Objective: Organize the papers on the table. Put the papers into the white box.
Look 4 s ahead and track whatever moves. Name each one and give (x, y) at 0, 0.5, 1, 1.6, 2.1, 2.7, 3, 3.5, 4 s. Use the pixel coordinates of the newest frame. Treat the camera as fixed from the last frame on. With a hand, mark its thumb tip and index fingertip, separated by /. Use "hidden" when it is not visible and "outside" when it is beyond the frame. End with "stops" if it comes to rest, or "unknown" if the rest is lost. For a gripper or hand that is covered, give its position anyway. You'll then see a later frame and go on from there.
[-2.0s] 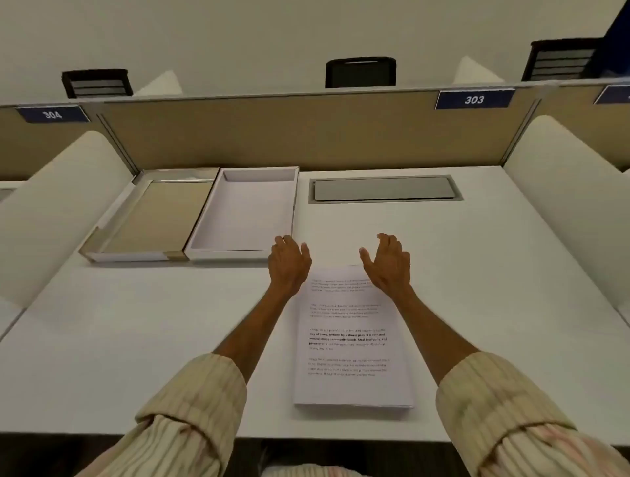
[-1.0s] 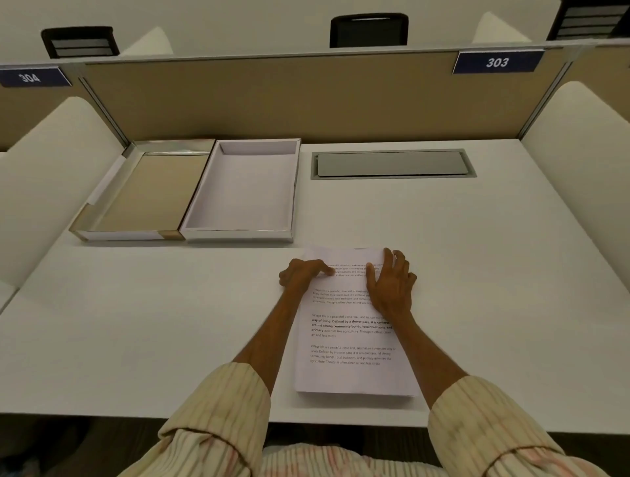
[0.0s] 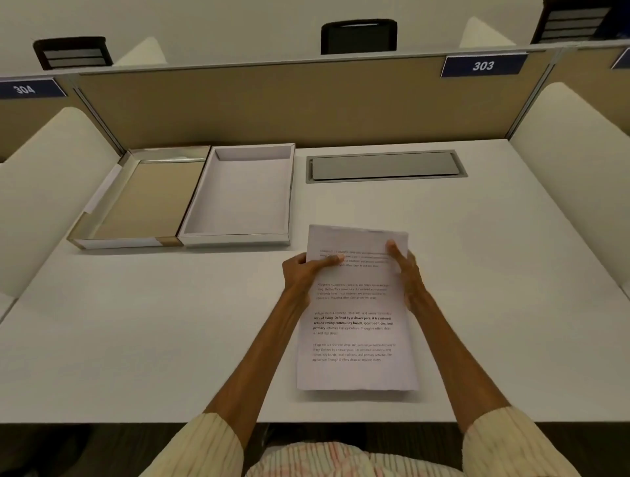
stack of printed papers: (357, 305) (354, 252) (356, 255) (357, 264) (348, 253) (300, 233) (257, 198) (205, 150) (200, 143)
left hand: (346, 261)/(333, 259) (326, 219)/(316, 205) (314, 182)/(303, 185) (336, 232)/(318, 220) (331, 246)/(314, 237) (280, 213)/(282, 237) (255, 215)/(252, 219) (222, 181)/(220, 180) (223, 177)/(220, 178)
right hand: (386, 244)/(391, 251) (400, 204)/(391, 206) (404, 185)/(402, 190) (380, 245)/(388, 236) (372, 243)/(377, 247) (338, 222)/(341, 233) (302, 197)/(309, 209) (264, 164)/(275, 175) (255, 162)/(266, 172)

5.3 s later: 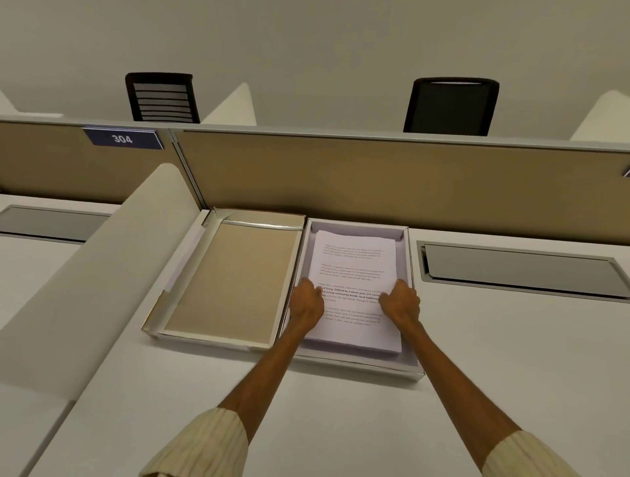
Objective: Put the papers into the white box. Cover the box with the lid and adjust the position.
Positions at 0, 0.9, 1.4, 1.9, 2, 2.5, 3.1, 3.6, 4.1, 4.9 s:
stack of printed papers: (352, 288) (310, 337) (310, 337) (310, 337) (310, 337) (310, 337) hidden hidden hidden hidden
gold box lid: (234, 279) (234, 279) (235, 269) (238, 253) (244, 251) (303, 246) (348, 266) (348, 274) (348, 274) (353, 284)
left hand: (320, 287)/(313, 286) (215, 337)/(172, 333) (220, 328)/(187, 320) (249, 329)/(202, 304) (259, 327)/(219, 302) (251, 310)/(254, 310) (298, 307)/(288, 313) (287, 319)/(285, 316) (285, 326)/(274, 339) (298, 343)/(286, 342)
right hand: (380, 294)/(391, 289) (247, 334)/(260, 313) (268, 343)/(268, 344) (222, 286)/(235, 276) (210, 263)/(235, 244) (282, 261)/(324, 228) (388, 302)/(401, 303) (390, 316)/(399, 317) (393, 313)/(402, 312) (400, 341)/(409, 330)

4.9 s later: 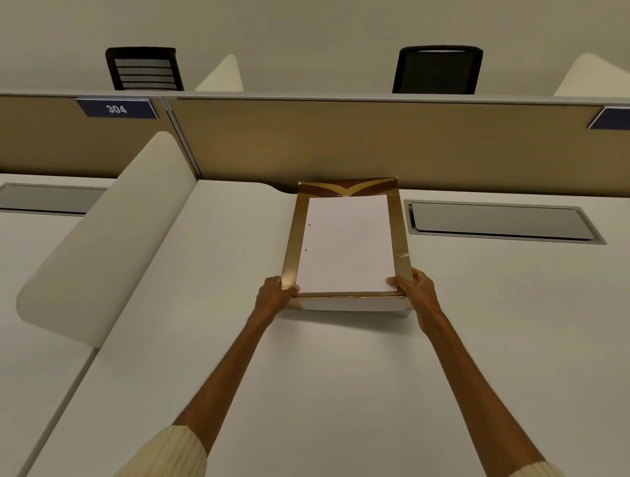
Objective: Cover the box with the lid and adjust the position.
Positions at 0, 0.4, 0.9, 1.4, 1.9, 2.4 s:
left hand: (299, 287)/(288, 289) (302, 288)/(284, 291) (309, 271)/(292, 266) (307, 216)/(303, 222) (308, 194)/(299, 197) (328, 218)/(311, 209)
right hand: (389, 278)/(398, 270) (385, 289)/(403, 271) (387, 285)/(405, 267) (390, 211)/(388, 219) (407, 192)/(404, 200) (384, 220)/(400, 210)

